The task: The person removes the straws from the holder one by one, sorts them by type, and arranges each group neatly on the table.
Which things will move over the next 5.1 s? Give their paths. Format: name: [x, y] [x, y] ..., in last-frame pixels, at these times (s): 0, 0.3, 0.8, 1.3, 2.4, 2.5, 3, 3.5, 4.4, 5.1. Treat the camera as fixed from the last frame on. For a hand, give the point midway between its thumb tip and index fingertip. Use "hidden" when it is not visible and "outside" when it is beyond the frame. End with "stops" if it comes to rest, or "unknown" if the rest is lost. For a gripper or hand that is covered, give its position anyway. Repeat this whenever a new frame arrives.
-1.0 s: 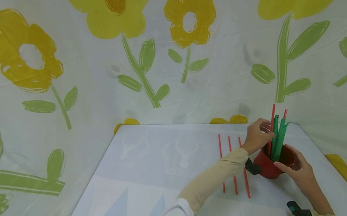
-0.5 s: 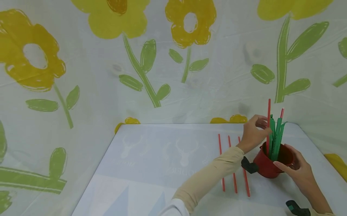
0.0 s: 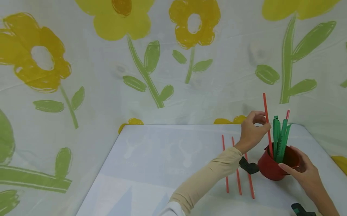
red straw: [268, 126] [266, 123] [262, 118] [251, 124] [228, 133] [226, 133] [219, 138] [217, 142] [215, 151] [216, 157]
left hand: [268, 119] [265, 113] [259, 108] [250, 113] [228, 121] [226, 121] [219, 126] [216, 130] [214, 139] [215, 144]

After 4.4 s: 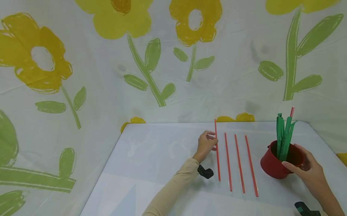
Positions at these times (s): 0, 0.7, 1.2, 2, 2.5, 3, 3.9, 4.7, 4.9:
red straw: [217, 150] [218, 155] [219, 158] [219, 161] stops
left hand: [216, 137] [217, 143] [218, 145] [217, 148] [216, 145] [220, 138] [237, 129] [258, 122] [263, 121]

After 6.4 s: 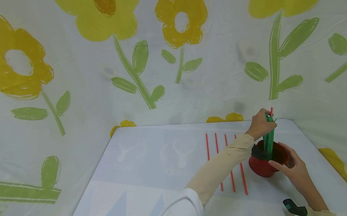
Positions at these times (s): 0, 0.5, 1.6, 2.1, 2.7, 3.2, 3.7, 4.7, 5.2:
red straw: [270, 134] [271, 135] [276, 127] [279, 120] [276, 117] [264, 119] [252, 123] [226, 130] [212, 135]
left hand: [274, 119] [273, 123] [283, 115] [284, 102] [275, 92] [262, 93] [249, 96] [223, 104] [211, 111]

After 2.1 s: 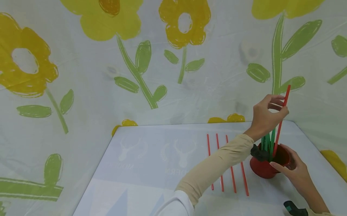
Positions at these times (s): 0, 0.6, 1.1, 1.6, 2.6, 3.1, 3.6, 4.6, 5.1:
red straw: [281, 121] [278, 117] [267, 119] [254, 124] [227, 130] [214, 135] [207, 141] [199, 152] [198, 156]
left hand: [287, 103] [278, 93] [265, 93] [252, 96] [225, 104] [213, 111] [205, 118] [197, 131] [196, 136]

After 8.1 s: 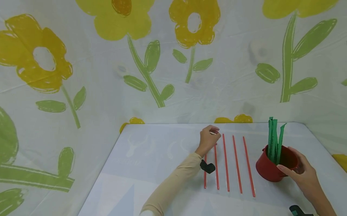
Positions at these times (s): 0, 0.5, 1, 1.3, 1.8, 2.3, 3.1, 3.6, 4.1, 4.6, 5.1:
green wrapped straw: [271, 143] [271, 143] [271, 143] [271, 143] [271, 143] [271, 143] [270, 142] [269, 141] [269, 137] [264, 132] [259, 131]
left hand: [220, 132] [235, 129] [250, 128] [257, 129] [267, 130] [272, 132] [270, 132] [268, 130] [267, 125] [261, 119] [250, 115]

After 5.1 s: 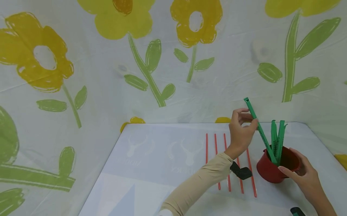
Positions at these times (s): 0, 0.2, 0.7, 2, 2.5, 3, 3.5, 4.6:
green wrapped straw: [261, 131] [258, 132] [250, 135] [229, 140] [222, 143] [217, 146] [210, 148] [201, 154]
left hand: [253, 115] [250, 114] [244, 117] [225, 121] [219, 124] [214, 127] [208, 130] [200, 136]

